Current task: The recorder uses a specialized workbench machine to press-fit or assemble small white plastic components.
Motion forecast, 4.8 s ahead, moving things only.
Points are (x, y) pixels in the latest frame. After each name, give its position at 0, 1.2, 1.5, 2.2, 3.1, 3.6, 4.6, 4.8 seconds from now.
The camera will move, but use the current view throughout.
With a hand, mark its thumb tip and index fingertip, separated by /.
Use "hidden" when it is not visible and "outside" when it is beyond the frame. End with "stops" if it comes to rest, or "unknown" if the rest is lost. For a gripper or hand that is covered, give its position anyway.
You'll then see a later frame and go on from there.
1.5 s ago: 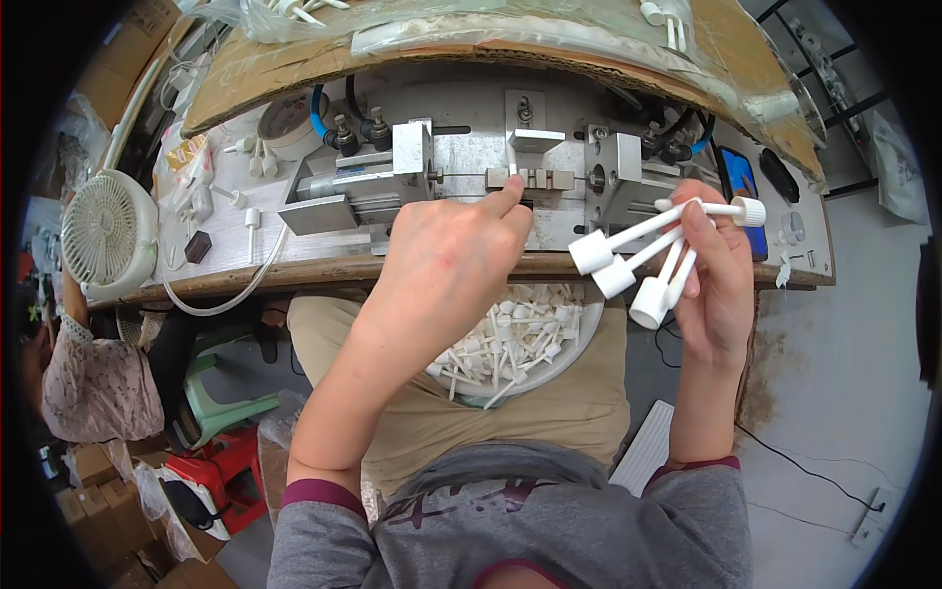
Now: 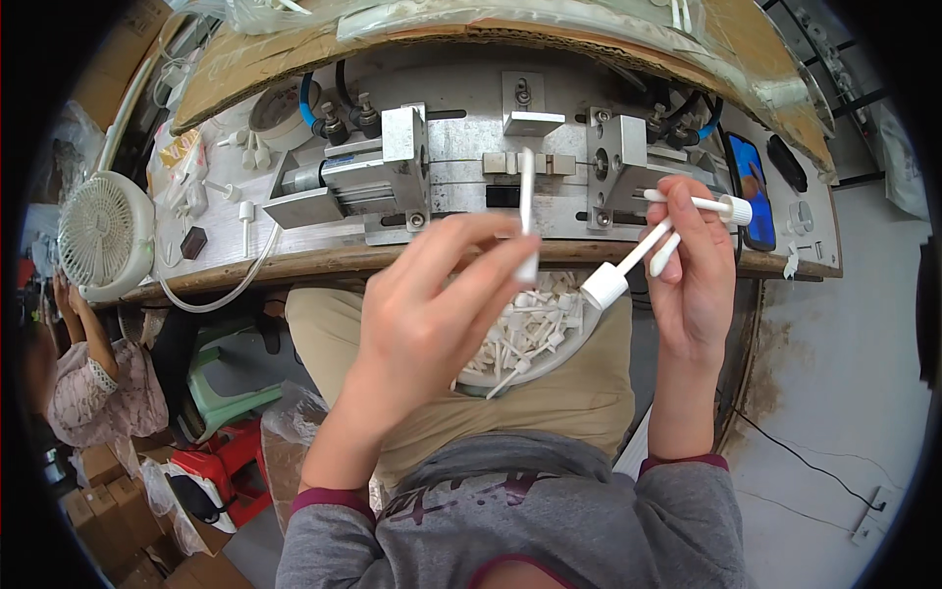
bunch of white applicator caps: (670, 236) (676, 239) (637, 268) (687, 201) (508, 157) (491, 192) hidden hidden
white plastic applicator cap: hidden hidden hidden hidden hidden (478, 37) (510, 168) (515, 158)
left hand: (513, 285)/(528, 238) (505, 239)/(513, 207) (544, 272)/(548, 205) (515, 245)/(520, 213) outside (496, 109)/(497, 51) (509, 257)/(513, 220) (512, 252)/(516, 223)
right hand: (685, 193)/(662, 178) (646, 195)/(647, 179) (619, 219)/(630, 175) (674, 182)/(692, 140) (534, 247)/(527, 218) (569, 30)/(557, 18) outside outside

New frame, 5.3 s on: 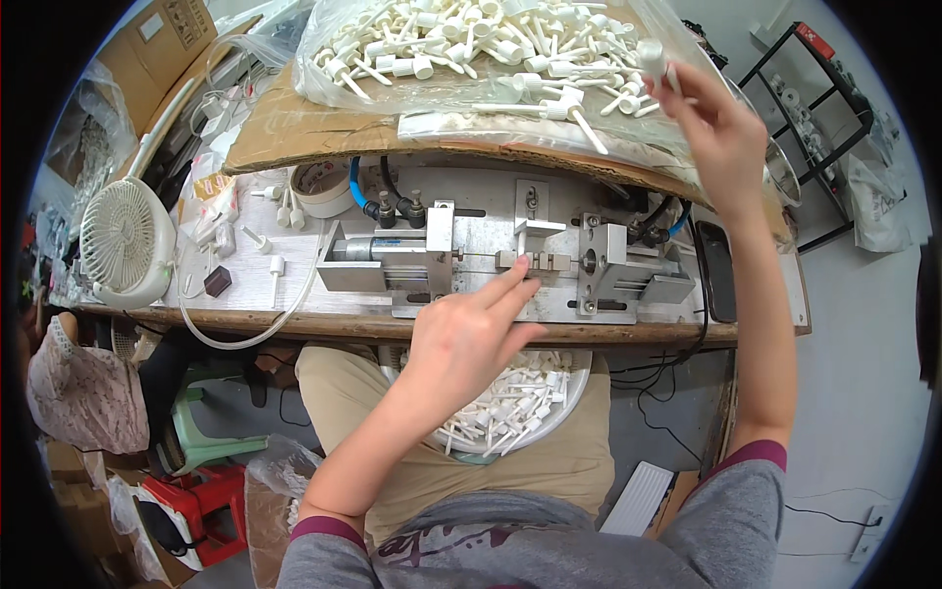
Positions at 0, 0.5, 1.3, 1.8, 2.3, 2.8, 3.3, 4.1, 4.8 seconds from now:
white plastic applicator cap: hidden (517, 286) (523, 251) (521, 267) hidden hidden hidden hidden hidden
white plastic applicator cap: (655, 62) (654, 258) (603, 308) (591, 306) (520, 253) hidden hidden hidden hidden
white plastic applicator cap: (583, 121) (583, 121) (583, 121) (583, 121) (580, 106) (610, 236) (521, 250) hidden hidden
white plastic applicator cap: (530, 109) (530, 109) (530, 109) (530, 109) (530, 109) (530, 109) (547, 107) (523, 272) hidden
left hand: (521, 322)/(531, 287) (520, 330)/(518, 301) (522, 324)/(527, 296) (569, 362)/(583, 321) (515, 325)/(519, 301) (544, 314)/(548, 270) (553, 117)/(514, 96) (505, 338)/(516, 313) (545, 311)/(551, 250)
right hand: (665, 96)/(662, 64) (629, 259)/(631, 228) (603, 277)/(605, 267) (592, 269)/(602, 268) (583, 114)/(586, 82) (593, 268)/(604, 225) (526, 325)/(527, 303) (565, 74)/(564, 70) (597, 176)/(585, 181)

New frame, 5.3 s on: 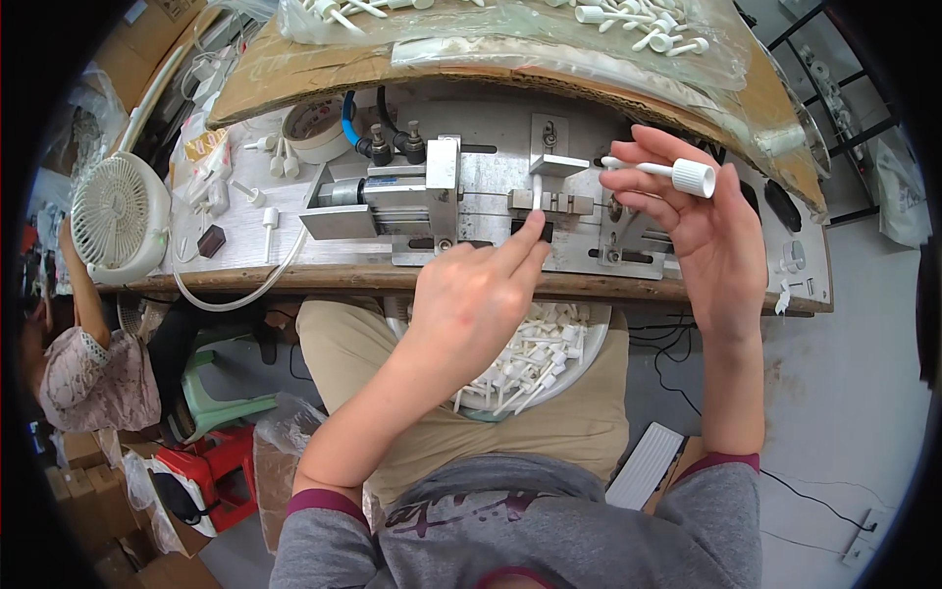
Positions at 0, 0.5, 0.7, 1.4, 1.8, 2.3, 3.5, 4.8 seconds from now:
white plastic applicator cap: (537, 196) (523, 234) (517, 250) hidden hidden hidden hidden hidden
white plastic applicator cap: (670, 174) (592, 239) (542, 213) (534, 224) hidden hidden hidden hidden
white plastic applicator cap: hidden hidden hidden hidden (565, 27) (557, 100) hidden hidden
bunch of white applicator caps: hidden hidden hidden hidden (637, 28) (629, 9) (666, 250) (662, 285)
left hand: (530, 280)/(534, 250) (577, 180)/(571, 147) (594, 9)/outside (574, 33)/(568, 15) (575, 34)/(567, 12) (559, 155)/(576, 104) (556, 315)/(569, 276) (526, 279)/(543, 247)
right hand: (701, 166)/(645, 131) (593, 279)/(602, 248) (560, 280)/(556, 256) (664, 64)/(662, 35) (664, 42)/(635, 19) (618, 27)/(628, 17) (636, 227)/(622, 222) (641, 253)/(627, 239)

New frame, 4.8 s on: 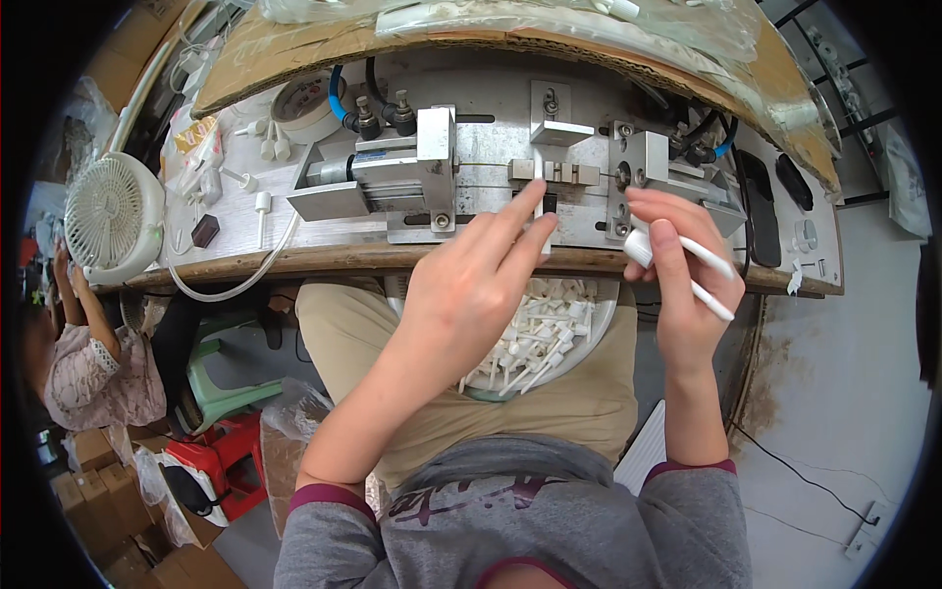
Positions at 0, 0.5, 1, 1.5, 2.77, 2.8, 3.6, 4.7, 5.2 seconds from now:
bunch of white applicator caps: (674, 262) (668, 276) (666, 285) (640, 244) (538, 197) (538, 197) hidden hidden hidden
bunch of white applicator caps: hidden hidden hidden hidden outside outside (703, 200) (718, 181) (669, 210)
left hand: (528, 255)/(545, 220) (564, 274)/(578, 230) (530, 258)/(538, 224) (581, 281)/(593, 235) (561, 236)/(556, 171) (570, 225)/(560, 150) (535, 264)/(538, 232) (530, 251)/(542, 218) (548, 297)/(557, 228)
right hand: (651, 227)/(637, 212) (678, 219)/(657, 247) (653, 233)/(638, 259) (657, 198)/(633, 223) outside outside (745, 88)/(703, 90) (724, 159)/(748, 139) (652, 252)/(675, 192)

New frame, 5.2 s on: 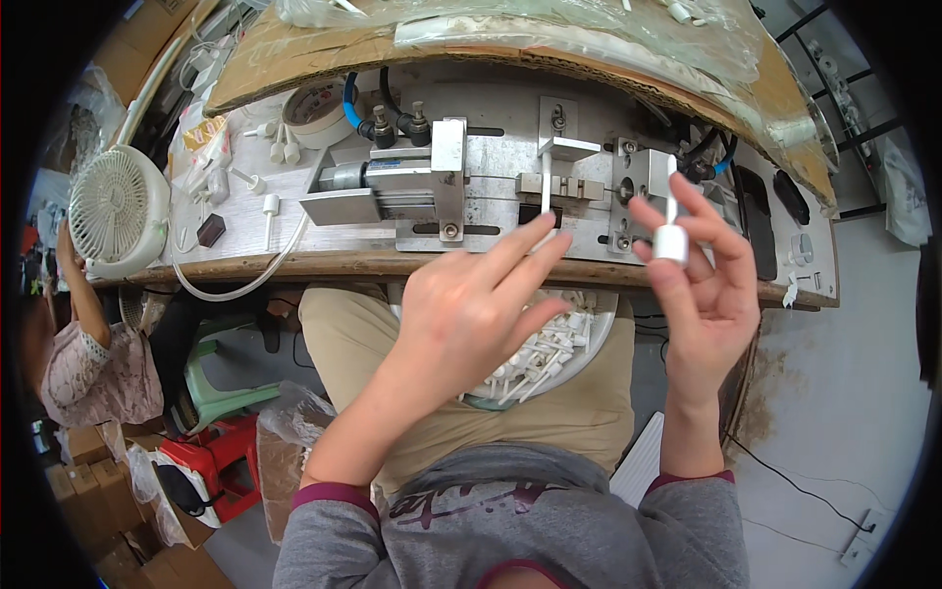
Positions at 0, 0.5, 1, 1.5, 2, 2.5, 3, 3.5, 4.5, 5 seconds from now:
white plastic colander basket: (537, 353) (537, 353) (537, 353) (537, 353) (537, 353) (469, 380) (483, 315) (501, 273) (332, 359) (298, 412)
left hand: (552, 306)/(563, 240) (510, 387)/(513, 360) (471, 357)/(462, 329) (440, 301)/(431, 278) (420, 314)/(415, 296) (421, 350)/(410, 310) (422, 325)/(397, 308) (433, 321)/(411, 311) (307, 381)/(300, 376) (275, 405)/(273, 399)
right hand: (654, 264)/(677, 206) (555, 245)/(541, 177) (562, 301)/(566, 275) (482, 369)/(468, 353) (487, 335)/(472, 319) (539, 342)/(535, 318) (600, 252)/(594, 240) (594, 224)/(593, 217) (470, 244)/(470, 243) (442, 298)/(438, 280)

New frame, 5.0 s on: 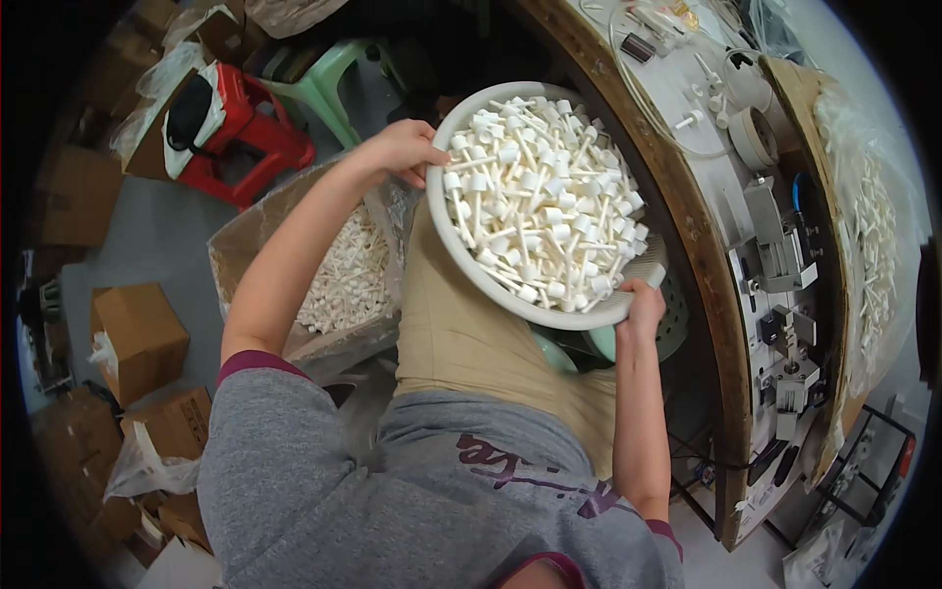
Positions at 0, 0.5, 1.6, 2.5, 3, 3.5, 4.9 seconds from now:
white plastic colander basket: (542, 203) (543, 215) (487, 214) (443, 245) (407, 202) (581, 203) (672, 319)
left hand: (451, 160)/(443, 154) (448, 155)/(440, 146) (357, 199)/(343, 193) (421, 226)/(387, 232) (403, 102)/(365, 122) (480, 86)/(456, 54) (444, 308)/(450, 272)
right hand: (626, 281)/(633, 270) (606, 313)/(617, 297) (556, 272)/(551, 258) (503, 249)/(503, 262) (550, 248)/(546, 253) (639, 279)/(647, 262) (633, 377)/(637, 364)

